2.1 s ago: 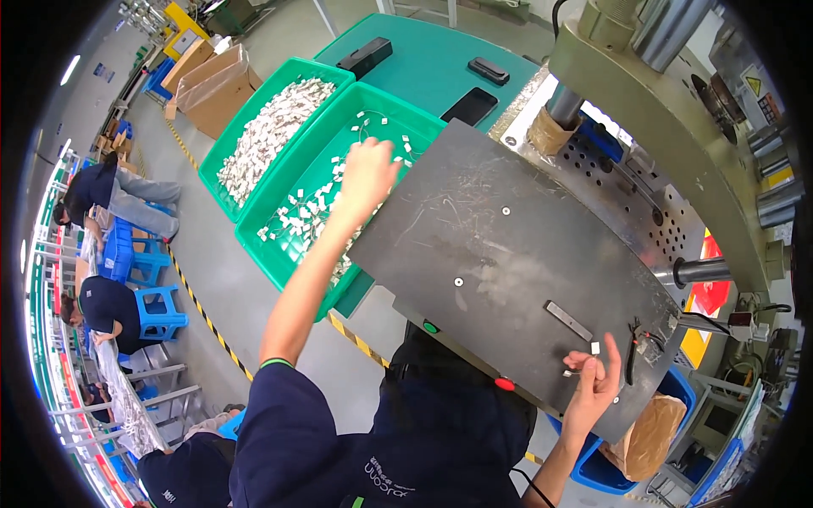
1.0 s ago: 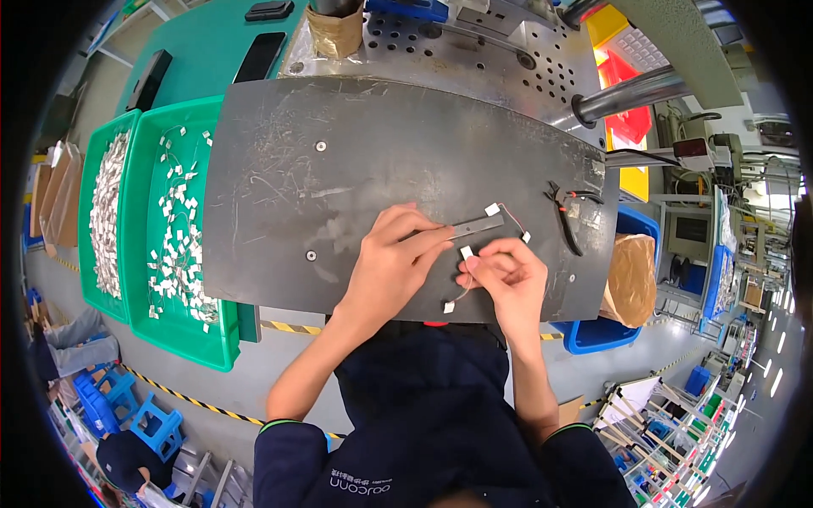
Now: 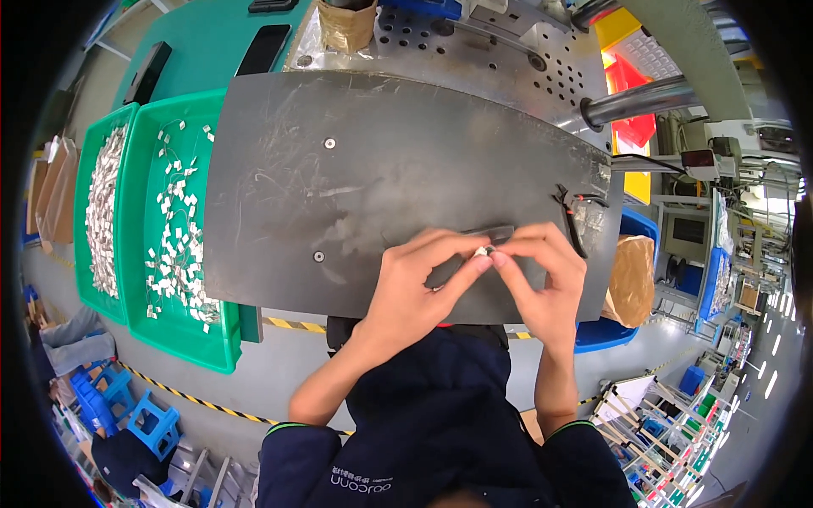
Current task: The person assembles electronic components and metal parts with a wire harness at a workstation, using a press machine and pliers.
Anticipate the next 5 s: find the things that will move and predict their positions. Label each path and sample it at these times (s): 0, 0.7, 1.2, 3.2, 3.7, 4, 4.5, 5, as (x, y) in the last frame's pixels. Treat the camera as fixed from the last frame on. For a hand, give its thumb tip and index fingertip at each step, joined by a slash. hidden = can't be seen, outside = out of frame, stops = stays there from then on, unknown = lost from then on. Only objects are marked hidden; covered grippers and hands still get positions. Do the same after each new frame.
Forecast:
narrow metal bar: (489, 235) (489, 235) (489, 235) (479, 221) (491, 156) (484, 154) (485, 152) (484, 140)
short wire with white connectors: (458, 270) (463, 266) (463, 266) hidden (469, 163) (473, 162) hidden hidden
short wire with white connectors: (483, 253) (490, 313) (494, 314) hidden (498, 166) (507, 170) (499, 167) (496, 148)
left hand: (477, 258)/(477, 237) (468, 320)/(484, 295) (475, 320)/(493, 290) (453, 234)/(452, 228) (455, 167)/(453, 160) (441, 161)/(434, 159) (471, 179)/(485, 162) (468, 158)/(481, 146)
right hand: (497, 254)/(503, 246) (499, 317)/(503, 311) (496, 325)/(501, 306) (481, 234)/(488, 235) (495, 178)/(502, 172) (522, 184)/(529, 178) (496, 184)/(501, 156) (493, 160)/(494, 142)

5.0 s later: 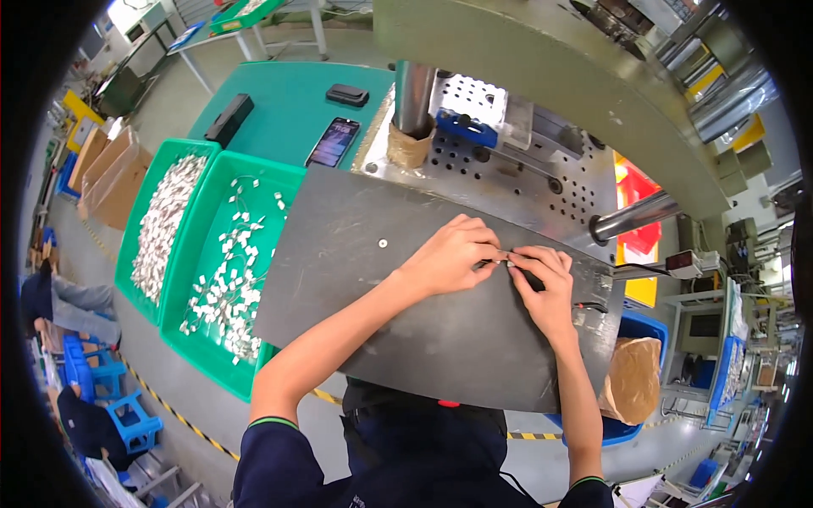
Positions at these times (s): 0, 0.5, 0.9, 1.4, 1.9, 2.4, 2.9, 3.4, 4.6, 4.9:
narrow metal bar: (504, 255) (516, 261) (513, 258) (505, 256) (505, 256) (505, 256) (505, 256) (505, 256) (494, 287) (493, 297)
short wire with white connectors: (511, 264) (531, 268) (531, 268) (531, 268) (531, 268) (531, 268) (531, 268) (531, 268) hidden hidden
square steel mold top block: hidden hidden hidden (491, 346) (520, 336) (584, 276) stops
steel mold base plate: hidden hidden hidden (486, 357) (486, 315) (495, 303) stops
narrow metal bar: hidden hidden hidden hidden (485, 311) (501, 298) (510, 299) (481, 345) stops
short wire with white connectors: hidden hidden hidden hidden hidden hidden (501, 307) (457, 346) stops
short wire with white connectors: hidden hidden hidden hidden hidden hidden (526, 310) (503, 355) stops
left hand: (490, 269)/(501, 260) (510, 267)/(512, 245) (502, 255)/(507, 232) (455, 359)/(480, 323) (452, 333)/(468, 297) (479, 315)/(481, 283) (467, 310)/(486, 287) (461, 335)/(471, 320) (461, 309)/(475, 298) (461, 306)/(482, 291)
right hand: (510, 273)/(513, 257) (561, 127)/(569, 116) (556, 131)/(564, 118) (478, 361)/(498, 323) (510, 359)/(529, 313) (571, 282)/(592, 259) (532, 313)/(533, 292) (514, 334)/(516, 323) (499, 320)/(495, 306) (501, 318)/(498, 296)

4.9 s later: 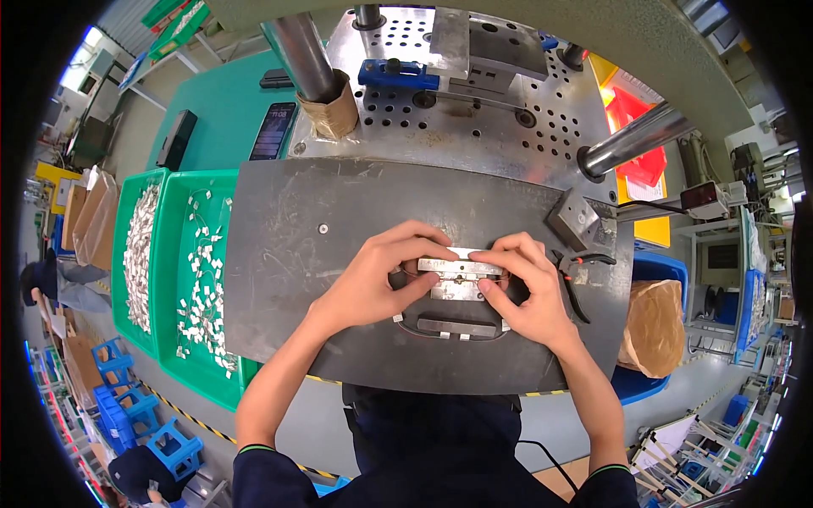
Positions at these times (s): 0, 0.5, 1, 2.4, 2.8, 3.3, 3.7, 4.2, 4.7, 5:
black and orange cutting pliers: (574, 274) (574, 274) (574, 274) (574, 274) (574, 274) (574, 274) (574, 274) (574, 274) (568, 274) (579, 304)
left hand: (432, 280)/(452, 259) (430, 276)/(454, 257) (432, 274)/(454, 258) (429, 295)/(460, 287) (428, 299)/(464, 285) (419, 277)/(459, 252) (427, 274)/(459, 251) (446, 266)/(455, 251) (542, 236)/(579, 191) (541, 242)/(558, 201)
right hand: (485, 285)/(474, 261) (469, 303)/(451, 284) (468, 299)/(450, 283) (487, 278)/(477, 252) (487, 279)/(475, 254) (489, 275)/(475, 247) (489, 275)/(478, 259) (467, 270)/(468, 260) (561, 296)/(583, 258) (575, 323)/(592, 307)

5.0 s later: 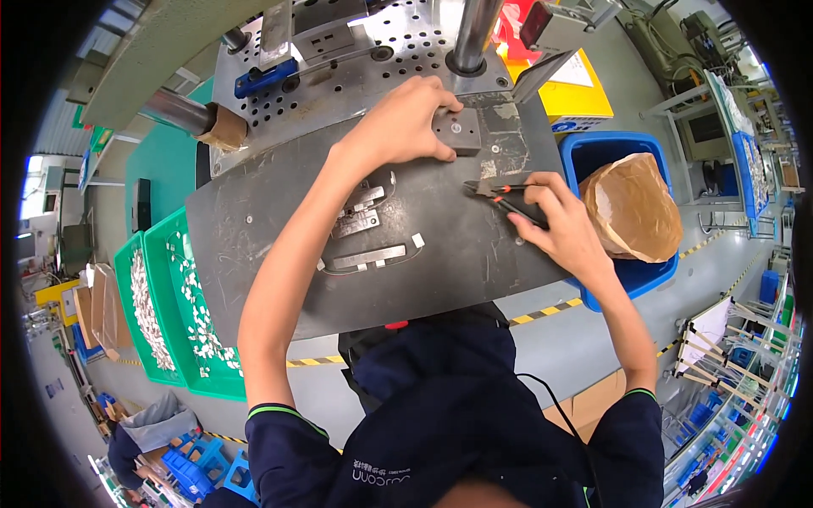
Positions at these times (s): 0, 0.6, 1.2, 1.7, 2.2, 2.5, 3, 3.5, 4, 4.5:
square steel mold top block: (457, 131) (468, 183) (467, 188) (473, 198) (442, 246) (431, 314) (404, 297) (404, 303) (367, 206) (372, 208)
steel mold base plate: (357, 213) (357, 213) (357, 213) (357, 213) (357, 213) (357, 213) (357, 213) (357, 213) (365, 220) (373, 226)
black and orange cutting pliers: (506, 199) (504, 195) (648, 220) (613, 242) (493, 270) (639, 212) (548, 212) (476, 187) stops
left hand: (446, 154)/(451, 110) (458, 205)/(465, 159) (455, 210)/(458, 165) (482, 228)/(465, 186) (465, 275)/(447, 226) (427, 325)/(406, 292) (400, 320)/(401, 274) (396, 324)/(382, 274) (359, 239)/(347, 187) (361, 240)/(354, 191)
right hand: (513, 220)/(525, 199) (507, 219)/(525, 218) (636, 226)/(623, 237) (619, 251)/(598, 254) (483, 290)/(493, 291) (636, 224)/(622, 225) (544, 223)/(554, 222) (428, 325)/(403, 305) (391, 236)/(365, 209) (397, 234)/(373, 193)

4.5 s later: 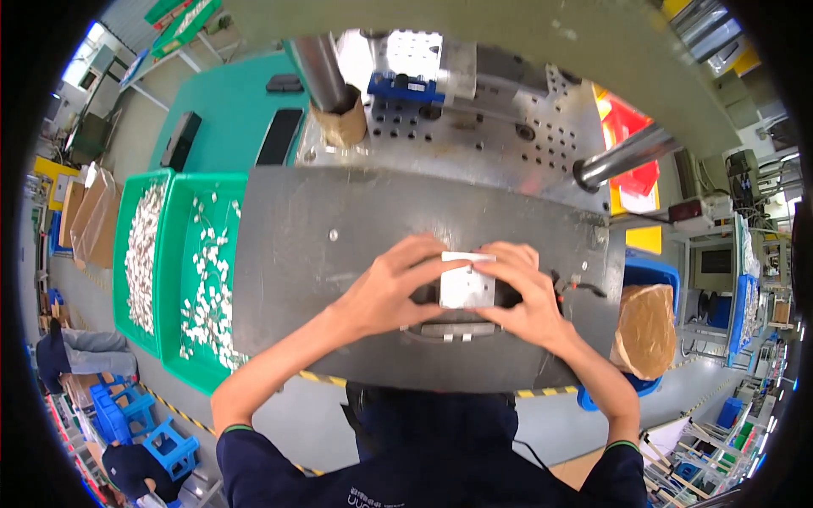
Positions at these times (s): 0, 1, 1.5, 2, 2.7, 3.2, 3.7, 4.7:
square steel mold top block: (467, 279) (545, 96) (509, 75) hidden hidden hidden hidden hidden
short wire with white connectors: (424, 339) (424, 339) (424, 339) (424, 339) (424, 339) (424, 339) (428, 387) (423, 370)
left hand: (439, 303)/(462, 259) (444, 218)/(451, 213) (446, 222)/(456, 217) (435, 294)/(455, 293) (335, 367)/(346, 376) (402, 335)/(406, 312) (409, 403)/(409, 390) (408, 370)/(403, 359)
right hand: (474, 309)/(477, 267) (512, 94)/(534, 68) (504, 56)/(506, 52) (524, 152)/(523, 135) (534, 379)/(517, 388) (460, 429)/(468, 429) (452, 444)/(457, 436) outside

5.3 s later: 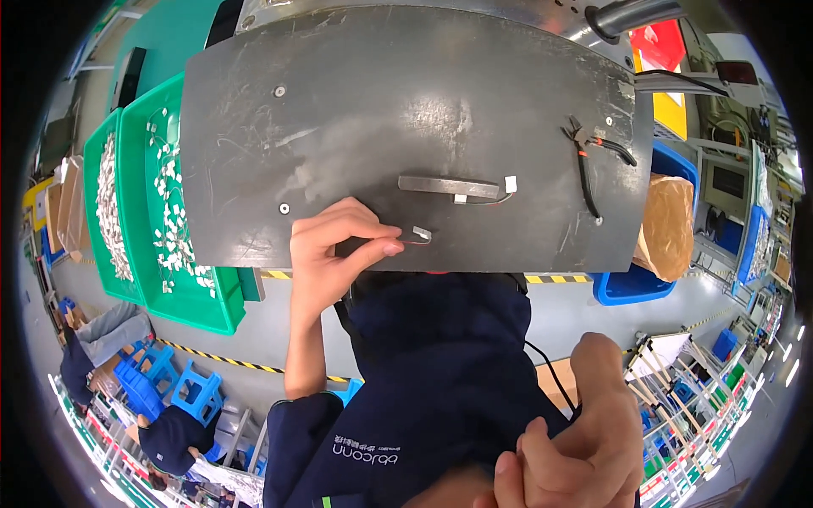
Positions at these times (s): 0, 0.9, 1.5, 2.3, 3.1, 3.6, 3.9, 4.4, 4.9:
short wire with white connectors: (413, 240) (417, 238) (498, 291) (504, 275) hidden hidden (482, 277) (489, 260) (481, 267)
left hand: (399, 248)/(392, 232) (404, 245)/(399, 228) (472, 296)/(480, 272) (147, 380)/(243, 507) (321, 200)/(232, 421) (296, 197)/(221, 395) (290, 201)/(238, 407) (268, 159)/(291, 251) (265, 169)/(291, 251)
right hand: (493, 490)/(512, 458) (595, 245)/(582, 289) (508, 262)/(507, 228) (505, 269)/(518, 262) unknown

